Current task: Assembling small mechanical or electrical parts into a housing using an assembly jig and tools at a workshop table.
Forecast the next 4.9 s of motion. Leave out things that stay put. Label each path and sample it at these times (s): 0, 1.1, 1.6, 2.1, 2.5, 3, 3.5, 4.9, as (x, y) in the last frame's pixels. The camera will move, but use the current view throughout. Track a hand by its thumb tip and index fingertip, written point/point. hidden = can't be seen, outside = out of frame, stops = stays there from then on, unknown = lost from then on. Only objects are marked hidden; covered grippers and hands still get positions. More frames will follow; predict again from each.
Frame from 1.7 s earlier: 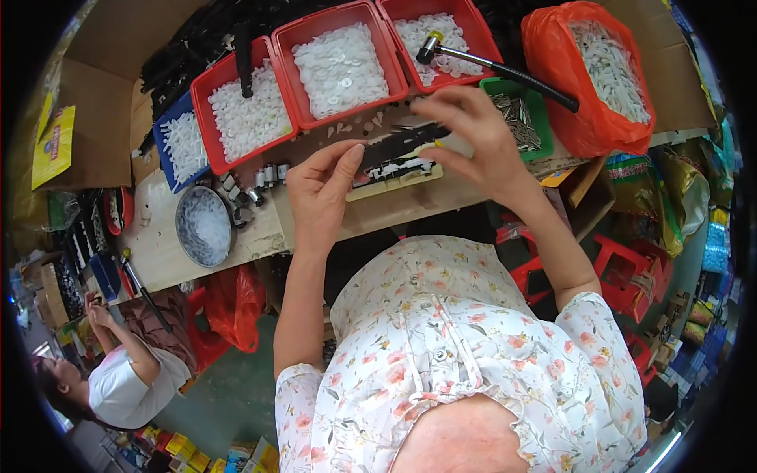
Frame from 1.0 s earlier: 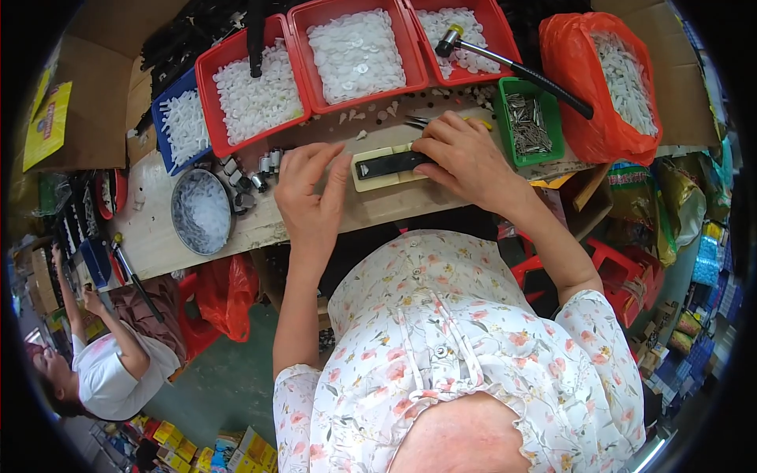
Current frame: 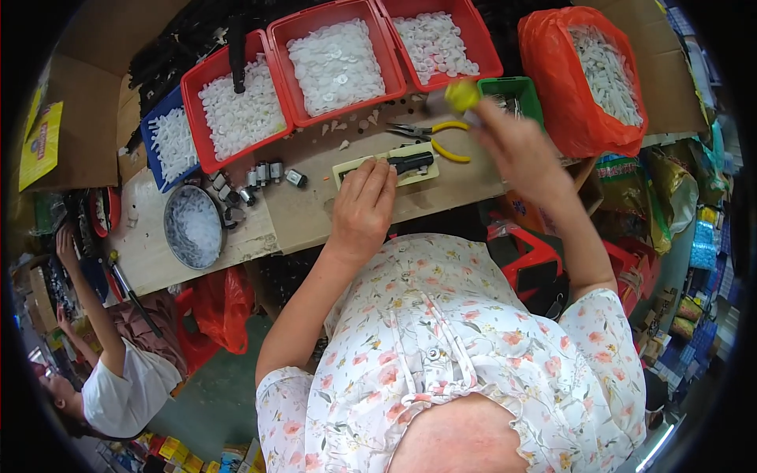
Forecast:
mallet with yellow tip and black handle: (487, 124) (433, 172) (413, 171) (447, 170) (470, 168) (499, 73) stops
yellow-handled pliers: (429, 135) (429, 135) (429, 135) (429, 135) (429, 135) (429, 135) (431, 132) (415, 187)
black plastic housing with gears: (390, 167) (379, 169) (377, 172) (378, 165) (390, 166) (396, 164) (370, 161) (362, 230)
left hand: (387, 190)/(389, 167) (399, 206)/(400, 180) (398, 213)/(401, 190) (368, 200)/(368, 180) (392, 186)/(391, 170) (395, 177)/(395, 151) (379, 171)/(373, 137) (358, 204)/(394, 218)
right hand: (473, 129)/(468, 107) (428, 176)/(406, 135) (409, 183)/(379, 152) (435, 182)/(422, 151) (473, 169)/(467, 145) (457, 61)/(453, 46) (450, 150)/(449, 138) (441, 193)/(432, 186)

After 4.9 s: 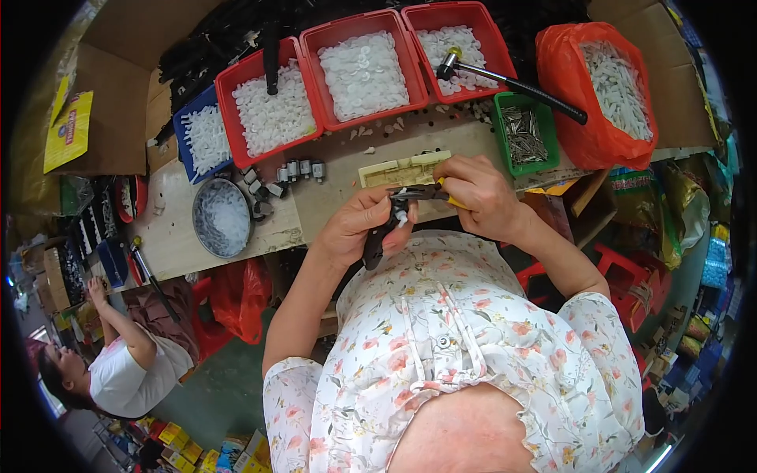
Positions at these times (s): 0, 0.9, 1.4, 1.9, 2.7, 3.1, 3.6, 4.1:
yellow-handled pliers: (433, 192) (443, 139) stops
black plastic housing half: (271, 59) (271, 48) (393, 122) (406, 170) (395, 177) (394, 177) (392, 177) hidden
small silver motor: (318, 170) (318, 170) (318, 170) (325, 169) (334, 167) (351, 171) (373, 176) (374, 180)
left hand: (382, 204)/(413, 218) (283, 68)/(268, 59) (399, 142)/(389, 126) (319, 181)/(321, 157) (318, 160)/(322, 147) (305, 171)/(307, 158) (313, 177)/(313, 163) (363, 193)/(362, 179)
right hand: (458, 198)/(449, 191) (468, 159)/(457, 137) (411, 138)/(406, 113) (422, 184)/(410, 176) (381, 170)/(373, 159) (342, 166)/(334, 162) (383, 178)/(383, 164) (388, 180)/(388, 174)

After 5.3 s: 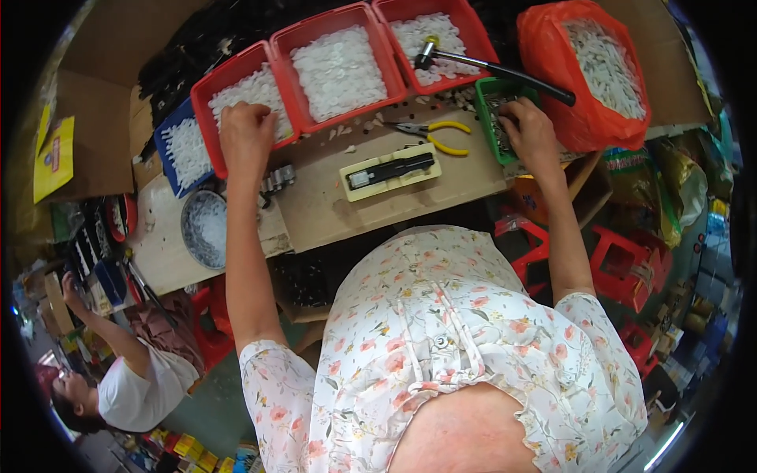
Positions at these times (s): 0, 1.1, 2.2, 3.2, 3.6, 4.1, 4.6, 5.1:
small white plastic gear: hidden (338, 136) hidden hidden hidden hidden (400, 155) hidden
left hand: (271, 115)/(265, 112) (355, 138)/(354, 130) (377, 174)/(386, 134) (369, 140)/(376, 141) (379, 139)/(386, 141) (390, 146)/(391, 140) (402, 149)/(403, 143) (384, 149)/(384, 143)
right hand: (506, 117)/(508, 110) (445, 144)/(448, 133) (396, 156)/(401, 149) (386, 170)/(390, 159) (391, 166)/(394, 154) (424, 168)/(427, 157) (425, 165)/(430, 155) (411, 175)/(416, 163)

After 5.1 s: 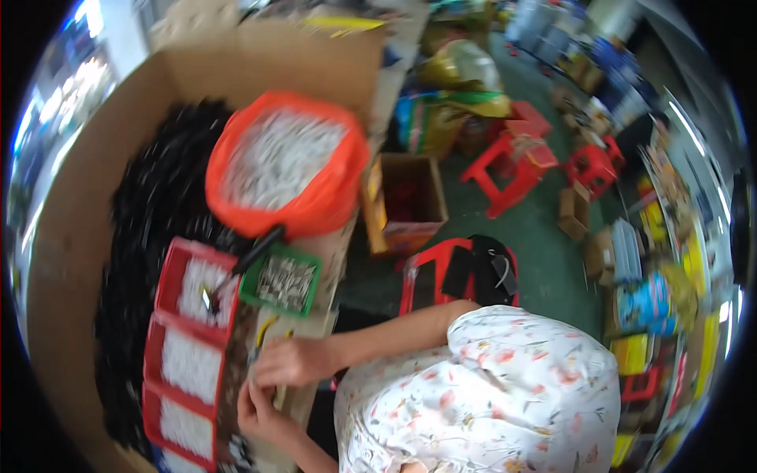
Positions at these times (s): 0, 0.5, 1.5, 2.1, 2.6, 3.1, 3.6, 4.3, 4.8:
left hand: (254, 383)/(252, 376) (255, 373)/(256, 366) (288, 396)/(268, 391) (292, 404)/(274, 402) (292, 399)/(275, 396) (284, 397)/(270, 395) (204, 383)/(190, 370) (202, 373)/(197, 372) (209, 377)/(209, 374)
right hand: (274, 388)/(267, 382) (268, 381)/(266, 374) (284, 394)/(277, 387) (275, 386)/(266, 385) (276, 384)/(267, 384) (275, 312)/(266, 308) (289, 286)/(286, 284) (281, 285)/(281, 280) (252, 357)/(243, 354)

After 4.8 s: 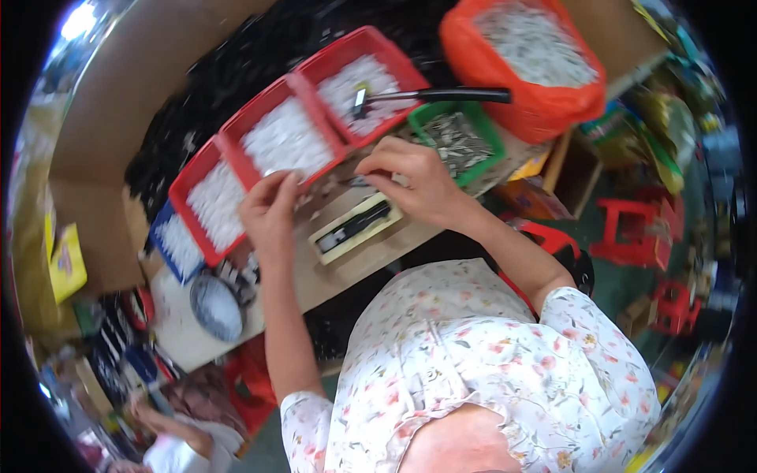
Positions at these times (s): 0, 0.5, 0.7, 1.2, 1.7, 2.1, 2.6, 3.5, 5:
flat white plastic gear: (296, 176) (327, 196) (334, 196) (340, 208) (340, 220) (339, 218) (340, 235) (343, 232) hidden
thin metal pin: (354, 180) (333, 201) (339, 200) (344, 211) (346, 218) (342, 222) (344, 234) hidden hidden
left hand: (291, 177)/(291, 174) (320, 200)/(319, 193) (327, 202)/(325, 194) (336, 214)/(332, 205) (337, 226)/(334, 211) (342, 229)/(332, 207) (334, 249)/(323, 234) (353, 249)/(347, 237) (338, 125)/(343, 120)
right hand: (368, 184)/(361, 176) (346, 200)/(337, 193) (352, 199)/(343, 193) (355, 207)/(350, 198) (355, 216)/(354, 204) (353, 224)/(349, 216) (358, 232)/(355, 224) (362, 227)/(351, 215) (434, 147)/(434, 142)

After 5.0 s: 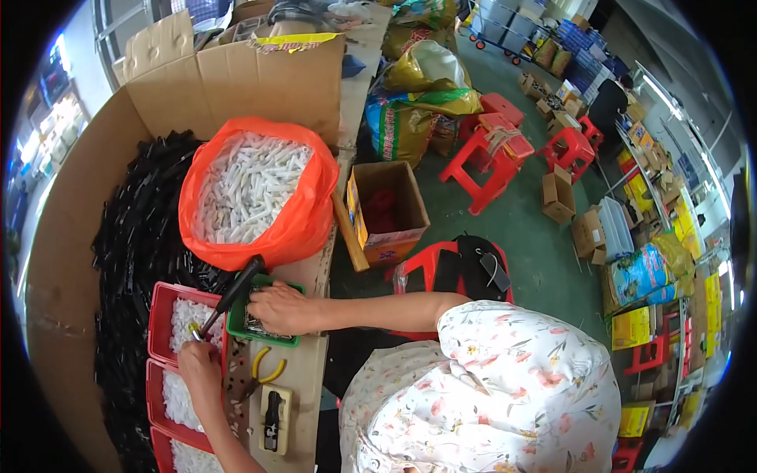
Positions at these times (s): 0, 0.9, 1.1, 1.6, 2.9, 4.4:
white plastic cam gear: hidden (243, 371) (247, 392) (243, 405) (263, 409) (277, 415)
left hand: (208, 355)/(207, 350) (244, 381)/(232, 371) (252, 399)/(237, 392) (249, 411)/(235, 407) (275, 411)/(255, 405) (297, 421)/(282, 418)
right hand: (269, 320)/(266, 315) (260, 362)/(251, 362) (262, 388)/(252, 388) (260, 404)/(252, 401) (268, 405)/(260, 401) (278, 406)/(267, 408)

